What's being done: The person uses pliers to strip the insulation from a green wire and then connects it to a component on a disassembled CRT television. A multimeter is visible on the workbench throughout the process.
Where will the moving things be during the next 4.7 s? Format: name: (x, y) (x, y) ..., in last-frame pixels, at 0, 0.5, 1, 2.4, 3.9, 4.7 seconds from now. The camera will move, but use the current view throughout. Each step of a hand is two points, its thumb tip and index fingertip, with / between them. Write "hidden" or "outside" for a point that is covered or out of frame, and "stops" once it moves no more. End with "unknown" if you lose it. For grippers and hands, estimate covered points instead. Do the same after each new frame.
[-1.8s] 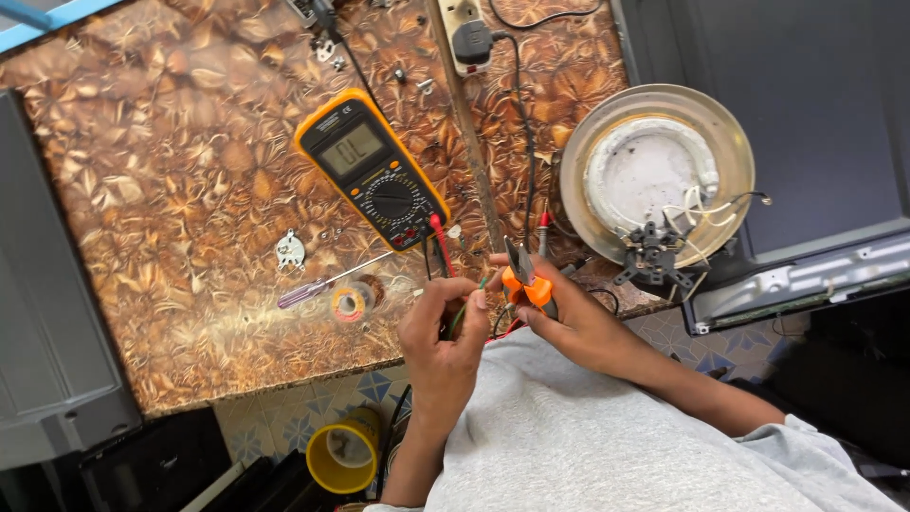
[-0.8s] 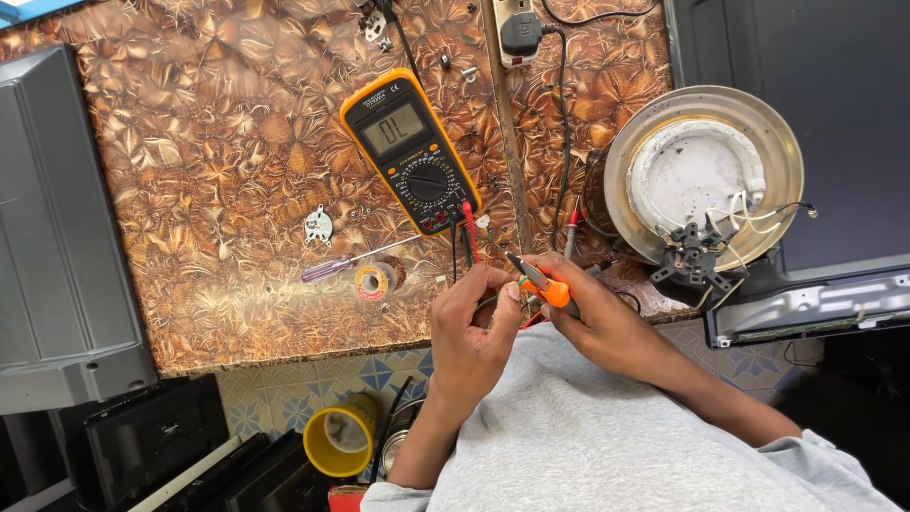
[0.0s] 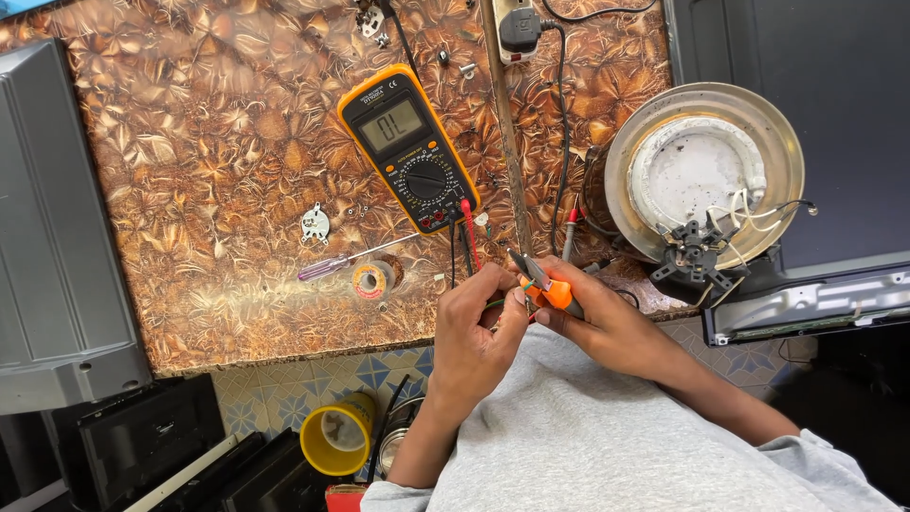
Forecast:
left hand: (516, 292)/(520, 304) (512, 290)/(519, 304) (515, 288)/(518, 303) (525, 286)/(529, 301) (529, 275)/(534, 286) (527, 283)/(527, 283)
right hand: (535, 310)/(513, 285) (532, 312)/(514, 298) (521, 308)/(526, 312) (522, 290)/(535, 288) (507, 305)/(520, 309) (522, 307)/(512, 292)

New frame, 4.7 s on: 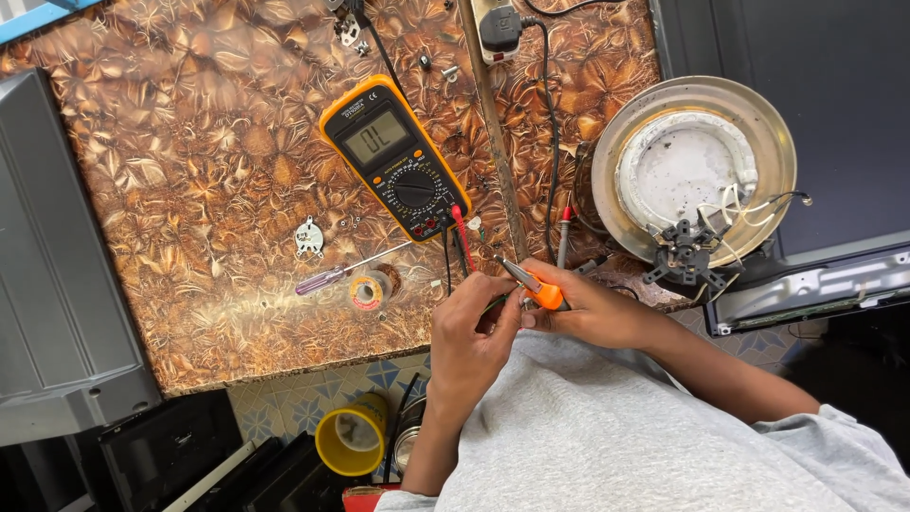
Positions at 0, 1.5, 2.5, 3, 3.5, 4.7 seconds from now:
left hand: (520, 291)/(520, 291) (528, 287)/(523, 282) (529, 278)/(527, 288) (527, 284)/(529, 293) (521, 272)/(526, 275) (474, 262)/(479, 249)
right hand: (517, 313)/(507, 297) (521, 292)/(538, 296) (517, 302)/(515, 279) (513, 292)/(543, 295) (512, 308)/(518, 308) (522, 301)/(510, 260)

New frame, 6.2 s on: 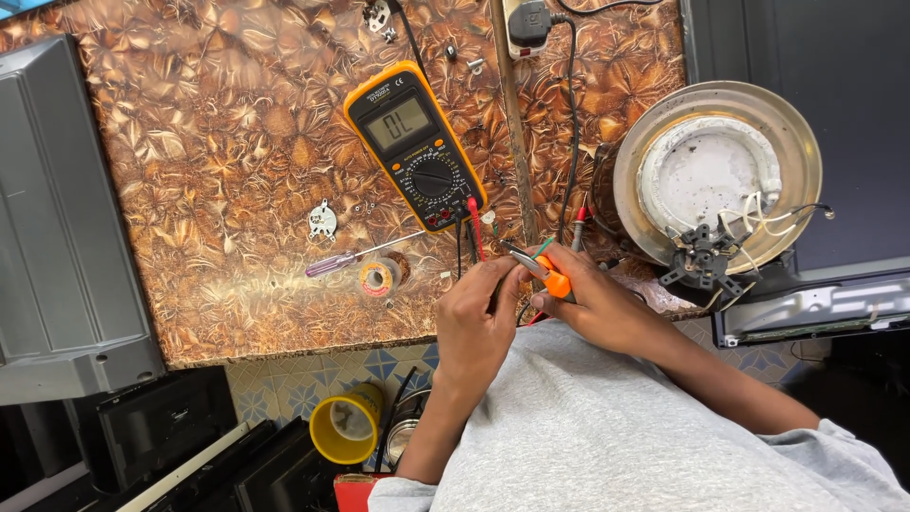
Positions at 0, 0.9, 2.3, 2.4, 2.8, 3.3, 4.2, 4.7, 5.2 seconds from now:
orange-handled needle-nose pliers: (550, 279) (556, 279) (548, 279) (546, 278) (540, 277) (541, 283) (548, 290) (528, 344) (561, 360)
green wire with ring terminal: hidden hidden (503, 299) (503, 297) hidden hidden (451, 272) stops
left hand: (521, 268)/(527, 266) (528, 271)/(535, 271) (522, 275)/(524, 284) (523, 275)/(523, 282) (514, 276)/(517, 277) (482, 246)/(478, 237) (527, 284)/(534, 272) (493, 263)/(503, 253) (558, 263)/(550, 257)
right hand: (532, 299)/(535, 280) (534, 306)/(513, 269) (531, 290)/(540, 283) (527, 289)/(540, 282) (524, 282)/(544, 283) (518, 299)/(538, 298) (547, 325)/(552, 333) (544, 363)/(518, 346) (580, 372)/(545, 348)

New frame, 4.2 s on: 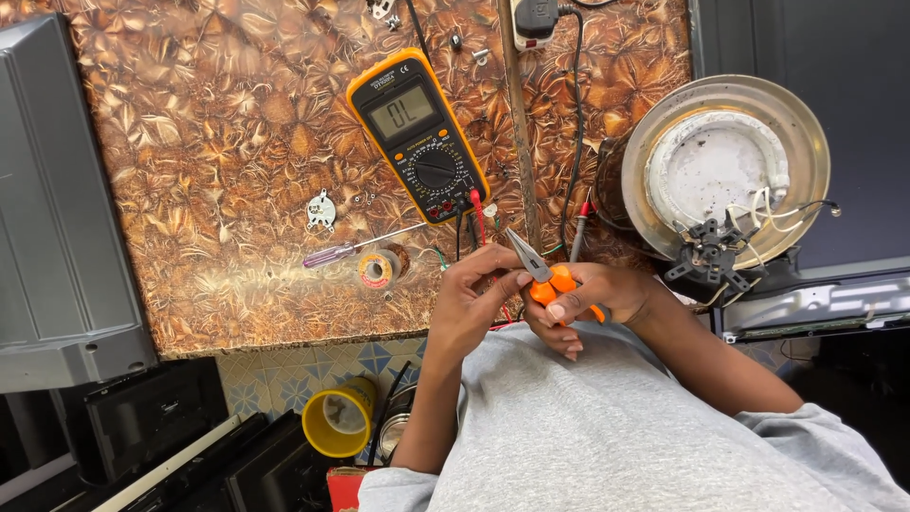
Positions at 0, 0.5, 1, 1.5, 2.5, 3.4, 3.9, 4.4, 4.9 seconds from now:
orange-handled needle-nose pliers: (550, 283) (529, 337) (562, 353) (612, 301) (572, 274) (558, 291) (554, 293) (555, 293) (546, 318)
short green wire piece: (546, 247) (557, 247) hidden hidden (536, 276) hidden hidden hidden hidden
left hand: (529, 276)/(536, 264) (496, 255)/(506, 245) (558, 257)/(550, 251) (565, 262)/(554, 248) (532, 282)/(537, 270) (537, 297)/(552, 289) (527, 305)/(545, 303) (528, 308)/(547, 300) (506, 331)/(514, 344)
right hand: (549, 318)/(553, 327) (544, 356)/(519, 339) (580, 366)/(546, 341) (585, 318)/(566, 286) (554, 266)/(553, 221) (535, 272)/(544, 267) (528, 263)/(534, 235) (525, 265)/(535, 245) (532, 341)/(527, 303)

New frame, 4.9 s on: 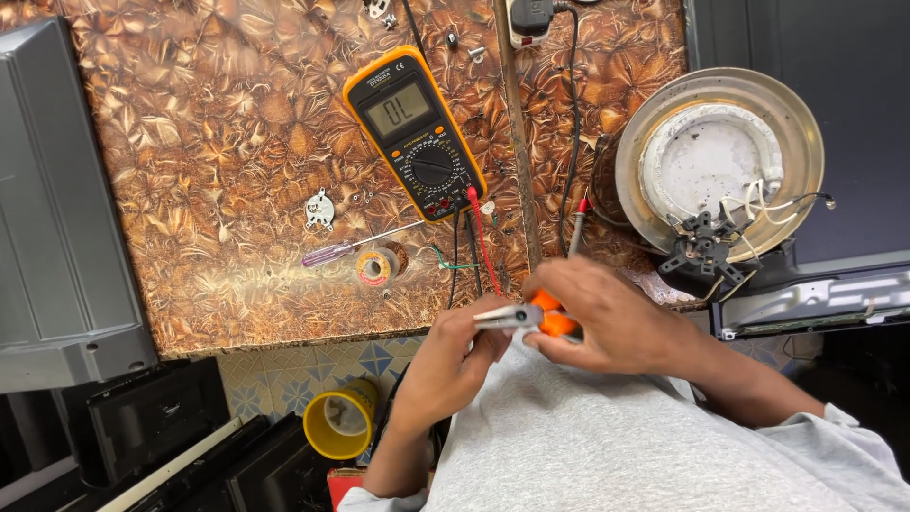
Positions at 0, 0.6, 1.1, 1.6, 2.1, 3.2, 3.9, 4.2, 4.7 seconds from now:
orange-handled needle-nose pliers: (543, 316) (544, 340) (553, 323) (556, 307) (541, 321) (534, 306) (534, 321) (547, 344) (540, 314)
left hand: (504, 329)/(512, 342) (507, 367)/(509, 378) (519, 330)/(533, 351) (513, 312)/(542, 333) (521, 303)/(522, 307) (502, 322)/(523, 315) (498, 348)/(515, 356) (513, 360)/(536, 377) (514, 340)/(506, 359)
right hand: (529, 339)/(525, 301) (519, 355)/(520, 366) (533, 315)/(528, 338) (543, 297)/(541, 316) (521, 370)/(512, 325) (506, 280)/(503, 260) (530, 332)/(534, 324) (559, 364)/(548, 358) (512, 331)/(560, 320)

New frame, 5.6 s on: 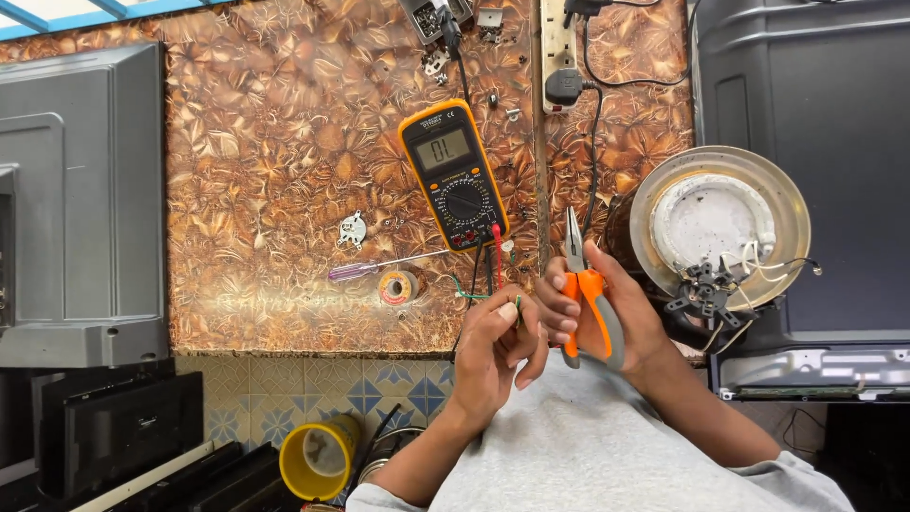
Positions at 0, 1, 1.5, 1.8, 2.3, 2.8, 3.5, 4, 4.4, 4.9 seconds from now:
orange-handled needle-nose pliers: (583, 286) (574, 321) (574, 324) (570, 315) (573, 312) (578, 310) (558, 320) (555, 309) stops
short green wire piece: (518, 303) hidden hidden hidden (551, 335) hidden hidden (547, 320) (544, 312) hidden
left hand: (513, 307)/(536, 335) (558, 343)/(557, 345) (557, 343)/(553, 345) (531, 352)/(557, 335) (545, 349)/(550, 372) (555, 327)/(581, 348) (538, 355)/(550, 368) (540, 344)/(542, 357) (538, 337)/(549, 350) (531, 314)/(548, 327)
right hand: (585, 246)/(565, 288) (548, 294)/(553, 284) (561, 289)/(565, 306) (554, 292)/(562, 293) (563, 275)/(563, 291) (558, 296)/(568, 291) (536, 299)/(546, 301) (511, 318)/(539, 311) (509, 324)/(525, 309) (522, 292)/(531, 283)

